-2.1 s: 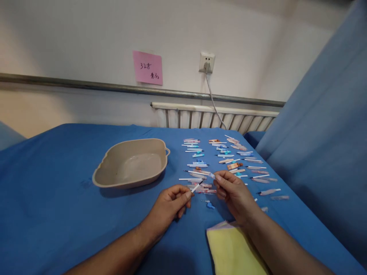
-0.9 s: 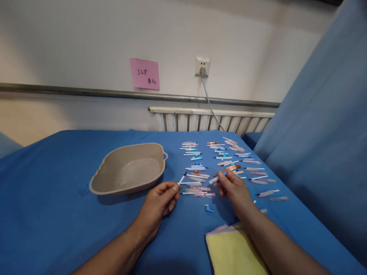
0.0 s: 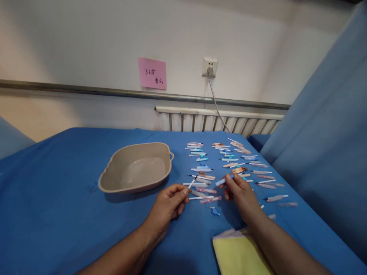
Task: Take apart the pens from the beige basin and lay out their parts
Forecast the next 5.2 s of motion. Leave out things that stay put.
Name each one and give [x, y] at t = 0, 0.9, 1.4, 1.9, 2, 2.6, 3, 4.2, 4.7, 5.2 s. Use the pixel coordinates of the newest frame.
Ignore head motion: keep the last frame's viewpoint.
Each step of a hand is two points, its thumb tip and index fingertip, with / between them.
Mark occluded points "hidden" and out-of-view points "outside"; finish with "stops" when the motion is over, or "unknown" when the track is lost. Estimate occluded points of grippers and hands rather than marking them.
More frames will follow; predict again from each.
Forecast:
white ink refill with dark tip: [193, 182] [202, 194] [201, 192] [201, 191] [201, 191] [203, 197] [203, 198] hidden hidden hidden
short blue pen grip section: [222, 181] [222, 183] [216, 196] [219, 194] [219, 194] [222, 183] [219, 187] [211, 202] stops
left hand: [190, 189]/[188, 196] [200, 199]/[197, 205] [198, 197]/[196, 204] [198, 198]/[196, 203] [198, 197]/[196, 203] [200, 202]/[197, 209] [200, 203]/[197, 209] [204, 213]/[206, 214] [201, 214]/[205, 209] [201, 217]/[207, 211]
right hand: [225, 175]/[223, 184] [226, 177]/[223, 185] [214, 186]/[218, 197] [218, 186]/[222, 196] [218, 184]/[223, 194] [226, 177]/[222, 183] [223, 180]/[219, 188] [208, 207]/[205, 202] [210, 203]/[210, 201] [210, 204]/[214, 201]

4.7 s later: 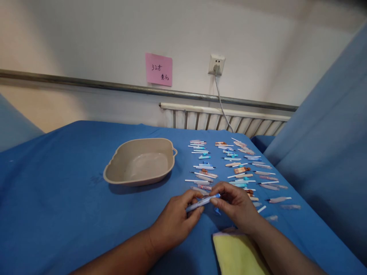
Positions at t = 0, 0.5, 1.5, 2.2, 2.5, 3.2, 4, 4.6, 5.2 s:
long pale blue pen barrel: [195, 205] [196, 208] [204, 204] [194, 222] [193, 223] [194, 218] [194, 217] [196, 219] [194, 223]
left hand: [202, 209]/[206, 204] [202, 212]/[208, 207] [206, 199]/[204, 213] [208, 204]/[211, 207] [207, 203]/[212, 206] [208, 201]/[212, 210] [208, 202]/[205, 210] stops
right hand: [211, 199]/[211, 197] [212, 199]/[215, 197] [210, 196]/[214, 198] [214, 188]/[212, 192] [214, 187]/[215, 195] [210, 194]/[210, 195] [210, 202]/[208, 198] [208, 209]/[208, 201] [206, 204]/[208, 200]

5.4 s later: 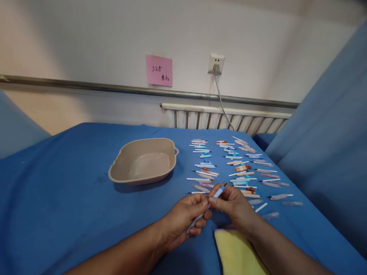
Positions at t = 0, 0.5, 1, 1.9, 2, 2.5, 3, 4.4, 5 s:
white ink refill with dark tip: [225, 184] [227, 186] [216, 195] [209, 179] [211, 180] [220, 181] [219, 177] [216, 201] [212, 198]
long pale blue pen barrel: [197, 218] [197, 219] [196, 216] [191, 209] [192, 211] [198, 215] [195, 210] [197, 218] [196, 223]
short blue pen grip section: [218, 192] [220, 193] [231, 181] [228, 183] [225, 186] [229, 187] [245, 184] [228, 197] [220, 192]
left hand: [211, 199]/[207, 208] [213, 201]/[206, 209] [210, 202]/[211, 206] [202, 192]/[202, 195] [203, 193]/[204, 197] [210, 199]/[212, 204] [203, 203]/[205, 203] [212, 205]/[210, 210] [212, 202]/[210, 205]
right hand: [209, 199]/[212, 200] [210, 203]/[212, 200] [225, 185]/[226, 185] [225, 178]/[222, 182] [221, 183]/[218, 184] [216, 185]/[214, 189] [229, 180]/[225, 181] [213, 196]/[214, 205] [208, 191]/[208, 199]

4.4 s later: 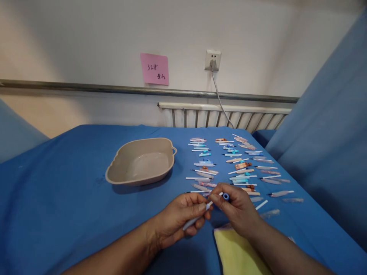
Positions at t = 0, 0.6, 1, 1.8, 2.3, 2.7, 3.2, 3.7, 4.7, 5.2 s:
white ink refill with dark tip: [213, 201] [210, 197] [210, 195] [213, 193] [218, 185] [215, 189] [225, 199] [222, 205] [224, 211] [222, 221]
long pale blue pen barrel: [194, 218] [194, 224] [196, 223] [197, 220] [194, 206] [192, 201] [189, 195] [191, 198] [186, 186] [186, 193]
short blue pen grip section: [226, 196] [218, 191] [223, 187] [226, 185] [239, 175] [236, 177] [232, 179] [226, 182] [222, 184] [218, 188]
left hand: [209, 205]/[208, 210] [210, 202]/[208, 205] [209, 201]/[209, 204] [209, 201]/[207, 204] [199, 212]/[203, 207] unknown
right hand: [210, 196]/[212, 205] [206, 191]/[206, 199] [210, 186]/[213, 192] [214, 183]/[216, 191] [228, 171]/[228, 177] [225, 171]/[224, 180] [221, 173]/[220, 182] [215, 178]/[217, 188] [211, 183]/[213, 192] [209, 190]/[210, 201]

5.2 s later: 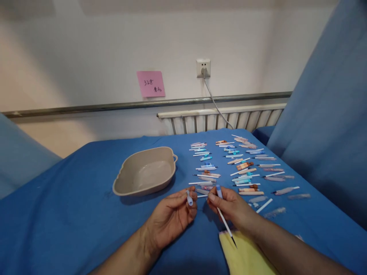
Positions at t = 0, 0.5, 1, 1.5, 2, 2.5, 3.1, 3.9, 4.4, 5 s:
white ink refill with dark tip: [225, 223] [220, 217] [222, 186] [220, 183] [218, 183] [216, 194] [215, 194] [212, 195] [206, 188] [213, 179]
long pale blue pen barrel: [189, 199] [188, 196] [189, 191] [190, 192] [200, 193] [201, 211] [200, 212] [203, 201] [178, 189] [200, 210]
short blue pen grip section: [219, 191] [223, 189] [245, 177] [244, 177] [243, 177] [229, 186] [228, 186] [225, 189] [228, 185] [235, 180]
left hand: [191, 197]/[194, 188] [189, 195]/[191, 187] [187, 192]/[186, 188] [191, 194]/[186, 191] [197, 194]/[199, 195] [204, 205]/[209, 216] [203, 206]/[208, 218] [200, 200]/[196, 204] [186, 191]/[185, 188] [203, 214]/[205, 215]
right hand: [209, 193]/[213, 204] [214, 189]/[212, 199] [234, 172]/[232, 178] [233, 171]/[231, 176] [231, 173]/[228, 176] [215, 186]/[216, 194] [216, 185]/[221, 198] [213, 189]/[221, 200] [218, 182]/[221, 192] [223, 177]/[224, 184]

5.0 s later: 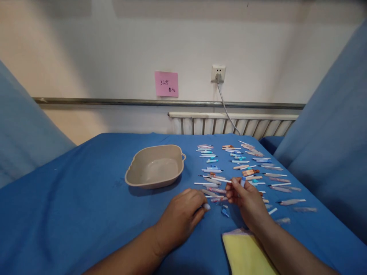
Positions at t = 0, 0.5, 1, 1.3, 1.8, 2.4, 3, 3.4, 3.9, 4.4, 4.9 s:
long pale blue pen barrel: [206, 206] [207, 206] [198, 193] [194, 190] [193, 191] [194, 192] [194, 192] [195, 193] [188, 181] [190, 182] [196, 188]
left hand: [209, 211]/[211, 212] [208, 211]/[210, 214] [198, 190]/[201, 186] [192, 188]/[196, 186] [192, 189]/[196, 186] [192, 191]/[196, 186] [193, 192]/[196, 186] [194, 192]/[196, 185] [188, 182]/[185, 181] [191, 184]/[189, 180] [199, 189]/[196, 189]

